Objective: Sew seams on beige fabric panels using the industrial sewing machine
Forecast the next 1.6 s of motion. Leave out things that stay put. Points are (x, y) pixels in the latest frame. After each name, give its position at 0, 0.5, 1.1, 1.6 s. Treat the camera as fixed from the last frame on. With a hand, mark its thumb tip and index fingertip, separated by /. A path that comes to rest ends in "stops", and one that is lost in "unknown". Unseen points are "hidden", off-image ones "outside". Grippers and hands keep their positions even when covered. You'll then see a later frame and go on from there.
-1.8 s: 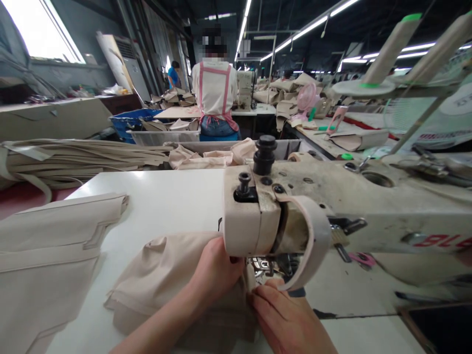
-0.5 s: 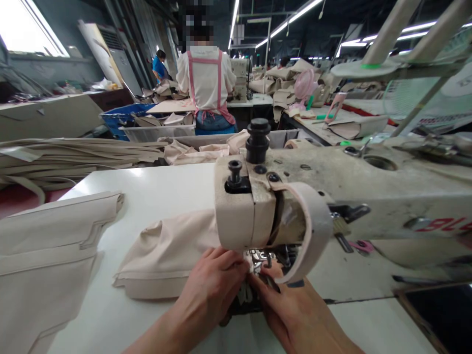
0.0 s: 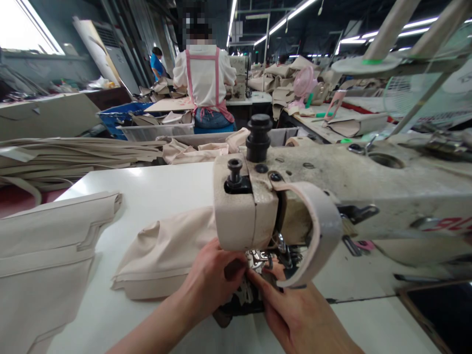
left hand: (238, 268)/(246, 267) (238, 267)/(245, 270) (242, 270)/(246, 279) (242, 269)/(250, 276)

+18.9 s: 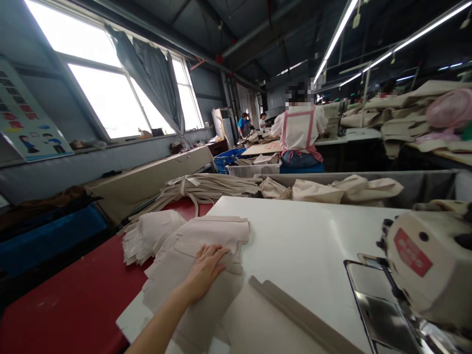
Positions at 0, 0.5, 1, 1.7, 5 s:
layered beige fabric panel: hidden (227, 316) outside outside (332, 328)
left hand: (245, 263)/(243, 251) (306, 335)/(310, 352) (276, 352)/outside outside outside/(412, 331)

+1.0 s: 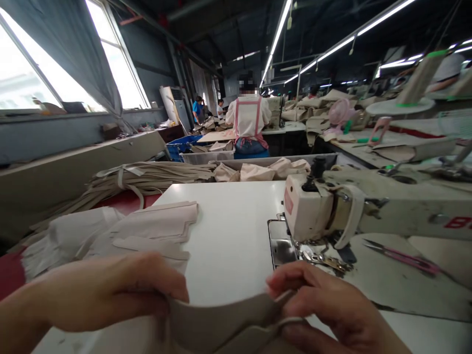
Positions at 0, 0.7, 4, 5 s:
layered beige fabric panel: (225, 329) (264, 310) (249, 268) (253, 275)
left hand: (185, 295)/(194, 306) (271, 300)/(256, 285) (297, 271)/(292, 253) (310, 292)/(315, 302)
right hand: (281, 319)/(280, 338) (292, 290)/(298, 310) (314, 262)/(299, 265) (312, 297)/(307, 279)

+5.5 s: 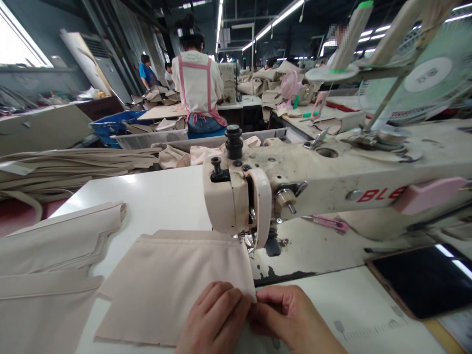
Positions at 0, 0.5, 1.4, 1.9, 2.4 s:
layered beige fabric panel: (181, 287) (181, 288) (175, 269) (172, 245) (188, 299)
right hand: (245, 312)/(253, 328) (251, 317)/(248, 315) (254, 287)/(239, 282) (256, 277)/(239, 259) (244, 298)/(237, 285)

